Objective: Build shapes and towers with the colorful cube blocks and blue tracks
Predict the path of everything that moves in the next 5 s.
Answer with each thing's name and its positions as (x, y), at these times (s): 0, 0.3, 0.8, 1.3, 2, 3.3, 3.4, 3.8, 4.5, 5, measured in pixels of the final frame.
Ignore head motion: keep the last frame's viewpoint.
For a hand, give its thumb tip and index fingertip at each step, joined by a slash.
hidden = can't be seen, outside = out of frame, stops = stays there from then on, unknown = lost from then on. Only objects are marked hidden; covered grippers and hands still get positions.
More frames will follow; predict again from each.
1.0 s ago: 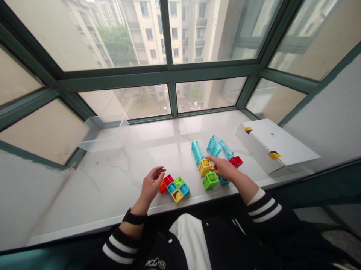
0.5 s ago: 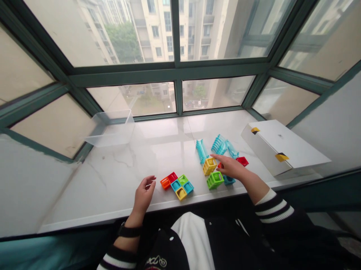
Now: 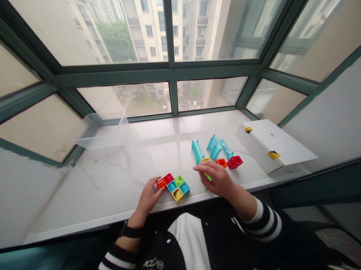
orange cube block: (161, 184) (161, 184) (160, 186) (146, 185) (171, 177) (200, 170) (213, 163) (236, 159) (224, 161) (223, 161)
left hand: (163, 186)/(161, 178) (163, 187)/(160, 179) (161, 190)/(160, 182) (139, 184)/(144, 181) (172, 184)/(167, 171) (190, 185)/(187, 170) (186, 182)/(184, 170) (176, 186)/(176, 177) (177, 187)/(177, 180) (177, 187)/(177, 180)
right hand: (201, 174)/(192, 169) (176, 197)/(169, 182) (180, 201)/(169, 187) (183, 194)/(166, 186) (173, 182)/(174, 170) (197, 180)/(200, 159) (209, 172)/(214, 152) (232, 164)/(237, 152) (221, 165)/(224, 155) (219, 166)/(223, 154)

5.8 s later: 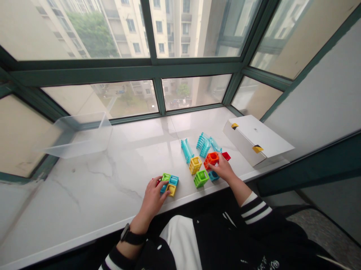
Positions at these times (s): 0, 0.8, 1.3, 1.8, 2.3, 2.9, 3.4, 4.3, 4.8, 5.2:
blue cube block: (174, 181) (174, 181) (174, 181) (174, 181) (168, 190) (170, 192) (171, 181) (171, 180) (168, 181) (176, 177)
yellow cube block: (171, 191) (171, 191) (171, 191) (171, 191) (162, 199) stops
red cube block: (152, 186) (152, 186) (152, 186) (149, 184) (147, 181) (152, 179) stops
left hand: (168, 190)/(168, 182) (168, 190)/(168, 181) (151, 188)/(154, 180) (168, 190)/(167, 180) (161, 188)/(164, 179) (163, 187)/(167, 181) (159, 187)/(163, 180) (168, 188)/(165, 178) (169, 190)/(163, 179) (172, 192)/(166, 174)
right hand: (209, 164)/(213, 153) (209, 165)/(214, 151) (209, 163)/(207, 156) (179, 189)/(172, 180) (175, 195)/(168, 191) (177, 194)/(174, 194) (178, 186)/(177, 186) (173, 186)/(172, 173) (169, 191)/(169, 173) (175, 188)/(176, 164)

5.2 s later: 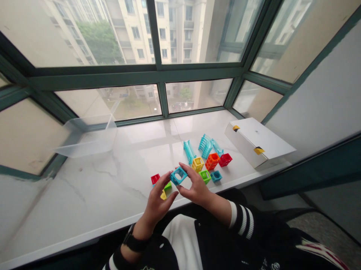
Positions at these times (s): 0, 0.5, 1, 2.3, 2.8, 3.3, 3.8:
blue cube block: (179, 176) (229, 159) (222, 171) (219, 174) stops
left hand: (175, 191)/(169, 173) (169, 188)/(168, 179) (167, 189)/(166, 180) (165, 188)/(165, 180) (163, 187)/(163, 180) (158, 186)/(156, 178) (154, 188)/(152, 179)
right hand: (178, 186)/(179, 163) (224, 167)/(233, 150) (221, 176)/(224, 163) (214, 179)/(218, 169) stops

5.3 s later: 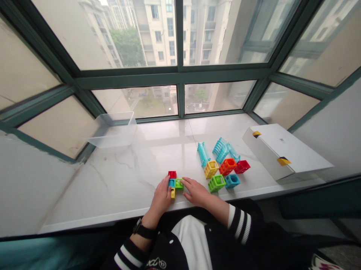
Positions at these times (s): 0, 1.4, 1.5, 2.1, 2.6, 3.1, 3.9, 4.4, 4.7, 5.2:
green cube block: (179, 184) (183, 182) (183, 181) (179, 181) (181, 182) (198, 182) (184, 183) (183, 181) stops
left hand: (169, 187)/(170, 176) (180, 189)/(175, 174) (179, 189)/(173, 174) (180, 186)/(176, 176) (182, 188)/(179, 178) (194, 187)/(193, 175) (171, 190)/(165, 178) (173, 194)/(172, 182) (175, 195)/(170, 181) (170, 197)/(171, 186)
right hand: (185, 195)/(179, 182) (187, 187)/(186, 186) (186, 185)/(186, 184) (185, 188)/(185, 175) (184, 188)/(183, 175) (198, 186)/(196, 169) (186, 189)/(183, 178) (186, 185)/(184, 176) (185, 188)/(183, 174) (183, 190)/(175, 180)

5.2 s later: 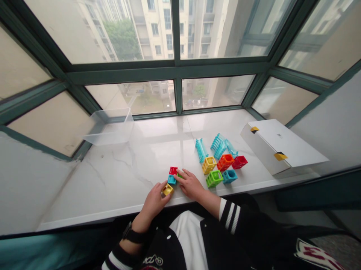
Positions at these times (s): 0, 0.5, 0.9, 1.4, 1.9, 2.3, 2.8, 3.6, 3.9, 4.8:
yellow cube block: (168, 191) (158, 180) (172, 179) (177, 175) (186, 186) (194, 179) (213, 157) (215, 157) (212, 158) (212, 159)
left hand: (169, 193)/(170, 182) (157, 185)/(154, 175) (171, 187)/(169, 174) (172, 176)/(174, 169) (183, 178)/(193, 184) (181, 170)/(195, 176) (209, 165)/(204, 153) (210, 167)/(207, 155) (210, 167)/(206, 155) (211, 167)/(207, 159)
right hand: (181, 186)/(173, 176) (181, 190)/(173, 177) (176, 181)/(172, 171) (183, 180)/(181, 174) (189, 189)/(183, 171) (195, 184)/(192, 168) (211, 164)/(210, 148) (217, 162)/(213, 150) (214, 163)/(211, 152) (213, 164)/(210, 153)

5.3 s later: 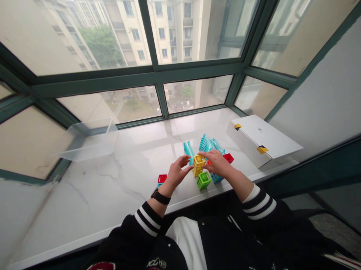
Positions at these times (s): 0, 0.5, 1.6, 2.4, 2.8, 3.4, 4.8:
green cube block: (169, 184) (169, 184) (172, 184) (170, 182) (168, 185) (172, 186) (212, 172)
left hand: (194, 167)/(190, 158) (152, 181)/(148, 175) (165, 195)/(165, 185) (162, 194)/(159, 184) (167, 192)/(164, 181) (172, 192)/(166, 181) (204, 186)/(201, 174)
right hand: (202, 166)/(198, 154) (203, 165)/(198, 154) (172, 192)/(170, 177) (170, 190)/(170, 178) (169, 193)/(167, 181) (173, 191)/(169, 179) (213, 179)/(212, 164)

